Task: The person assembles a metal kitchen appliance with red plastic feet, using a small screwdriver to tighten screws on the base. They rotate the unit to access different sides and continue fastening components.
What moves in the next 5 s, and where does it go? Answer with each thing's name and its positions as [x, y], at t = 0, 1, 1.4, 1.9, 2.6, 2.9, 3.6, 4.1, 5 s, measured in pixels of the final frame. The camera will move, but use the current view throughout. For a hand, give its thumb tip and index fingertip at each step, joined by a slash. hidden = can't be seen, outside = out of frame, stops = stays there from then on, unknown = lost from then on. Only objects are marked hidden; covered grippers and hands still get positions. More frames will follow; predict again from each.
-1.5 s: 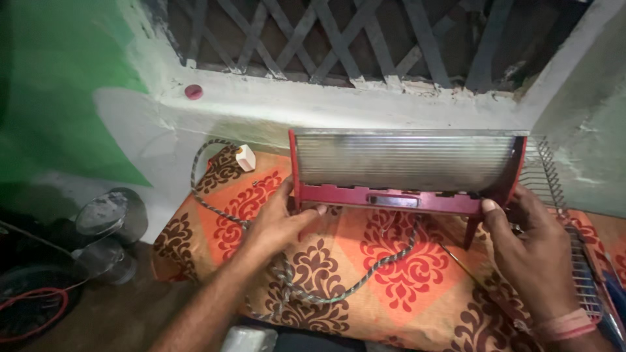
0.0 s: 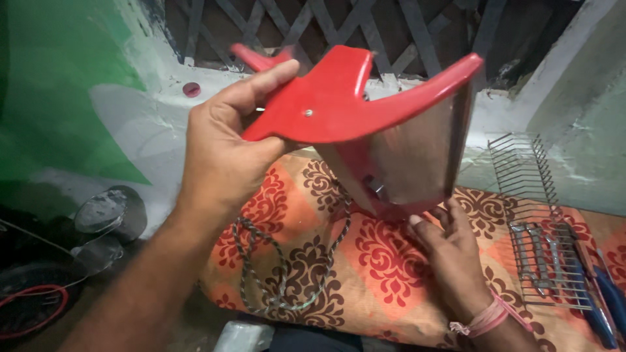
metal rod heater with red plastic feet: [377, 142] [379, 154] [378, 153] [366, 176] [364, 201] [365, 203] [367, 204] stops
left hand: [295, 126]/[294, 64] [305, 151]/[330, 86] [305, 155]/[333, 80] [318, 205]/[332, 162] [360, 270]/[364, 221] [387, 295]/[391, 250] [373, 322]/[380, 267] [305, 156]/[285, 127] [282, 157]/[273, 135]
right hand: [420, 219]/[433, 189] [468, 206]/[483, 155] [485, 184]/[483, 137] [457, 180]/[443, 156] [455, 199]/[447, 170] [451, 210]/[443, 185] [447, 229]/[434, 219] [448, 235]/[447, 209] [439, 234]/[437, 206]

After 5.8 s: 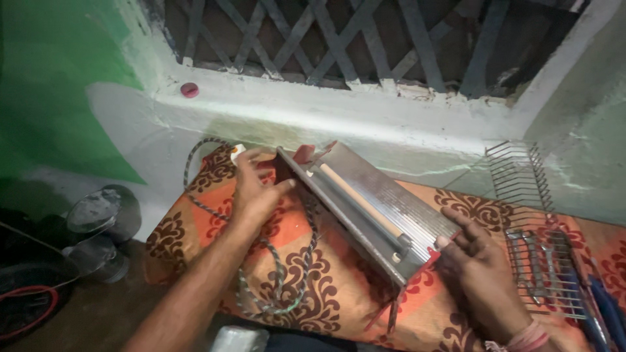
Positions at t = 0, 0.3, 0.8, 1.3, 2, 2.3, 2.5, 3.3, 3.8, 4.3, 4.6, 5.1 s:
metal rod heater with red plastic feet: [370, 209] [370, 206] [363, 201] [362, 195] [359, 187] [356, 184] [359, 185] [361, 193] [362, 201] stops
left hand: [291, 181]/[258, 149] [299, 193]/[287, 185] [294, 191]/[296, 178] [295, 182]/[294, 169] [301, 183]/[291, 165] [326, 223]/[305, 202] [338, 229]/[335, 216] [346, 229]/[366, 226] [355, 221]/[375, 222] [354, 223]/[371, 221] [355, 221]/[375, 221] [356, 232]/[373, 236]
right hand: [440, 239]/[442, 209] [442, 240]/[443, 212] [442, 235]/[442, 206] [438, 224]/[437, 197] [433, 219]/[435, 191] [434, 217]/[435, 191] [435, 216]/[436, 190] [442, 218]/[440, 194] [450, 210]/[439, 196] [442, 223]/[451, 183] [445, 227]/[441, 190] [436, 235]/[444, 195]

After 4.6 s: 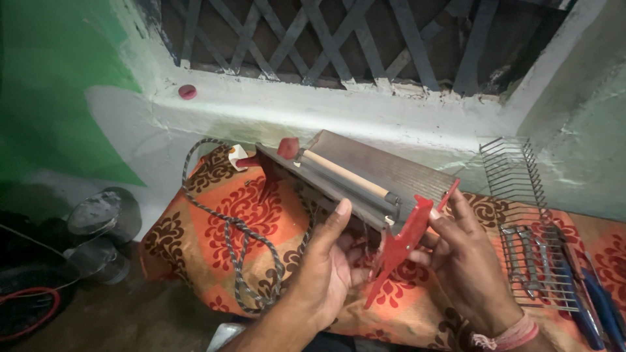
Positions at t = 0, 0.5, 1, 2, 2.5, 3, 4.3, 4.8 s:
small yellow screwdriver with pink handle: hidden hidden hidden hidden [462, 255] [455, 262] [482, 301] [478, 296]
left hand: [342, 205]/[365, 209] [344, 216]/[363, 224] [336, 272]/[317, 221] [364, 252]/[378, 218] [375, 247]/[375, 209] [376, 244]/[369, 202] [381, 243]/[371, 199] [380, 243]/[373, 198]
right hand: [435, 213]/[432, 178] [425, 221]/[435, 183] [415, 223]/[434, 183] [435, 217]/[435, 193] [454, 269]/[466, 256] [458, 272]/[455, 253] [490, 316]/[484, 292] [496, 318]/[484, 297]

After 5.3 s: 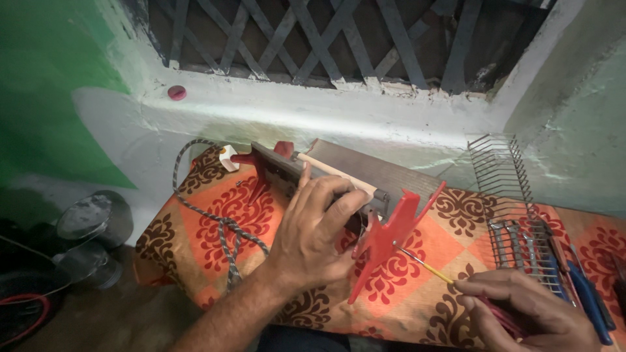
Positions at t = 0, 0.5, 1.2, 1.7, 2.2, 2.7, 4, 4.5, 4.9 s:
metal rod heater with red plastic feet: [347, 186] [348, 187] [348, 187] [350, 198] stops
small yellow screwdriver with pink handle: [465, 288] [459, 287] [459, 290] [459, 310] [452, 310] [451, 313] [450, 320] [451, 321] [443, 315]
left hand: [375, 239]/[366, 196] [374, 240]/[369, 199] [367, 241]/[369, 202] [379, 255]/[394, 241] [360, 283]/[353, 276] [354, 230]/[369, 236] [364, 237]/[366, 240] stops
right hand: [473, 302]/[466, 288] [475, 302]/[464, 286] [467, 307]/[464, 288] [467, 314]/[456, 300] [458, 317]/[449, 303] [456, 318]/[445, 303] [447, 323]/[443, 302] [441, 325]/[442, 311] [446, 319]/[446, 304]

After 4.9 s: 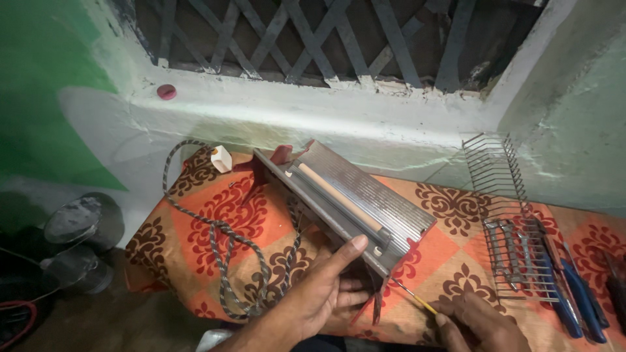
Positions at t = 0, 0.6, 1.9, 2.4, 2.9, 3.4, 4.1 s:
small yellow screwdriver with pink handle: [439, 316] [422, 304] [402, 284] hidden hidden hidden hidden
right hand: [443, 319]/[442, 304] [415, 306]/[418, 299] [401, 294]/[412, 285] [399, 289]/[402, 283] [398, 292]/[405, 285] [396, 289]/[399, 287] [395, 288]/[400, 276]

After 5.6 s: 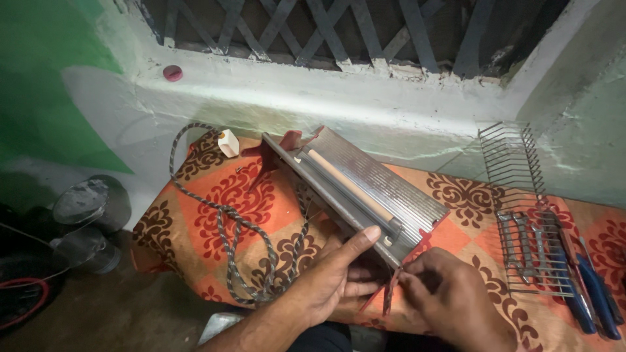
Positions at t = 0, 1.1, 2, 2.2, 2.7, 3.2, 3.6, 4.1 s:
small yellow screwdriver with pink handle: hidden hidden hidden hidden [455, 321] [433, 297] [416, 279] hidden
right hand: [400, 275]/[409, 270] [407, 283]/[408, 268] [404, 284]/[407, 281] [405, 285]/[406, 267] [408, 274]/[403, 284] [400, 281]/[408, 277] [413, 281]/[410, 274] [410, 282]/[414, 279]

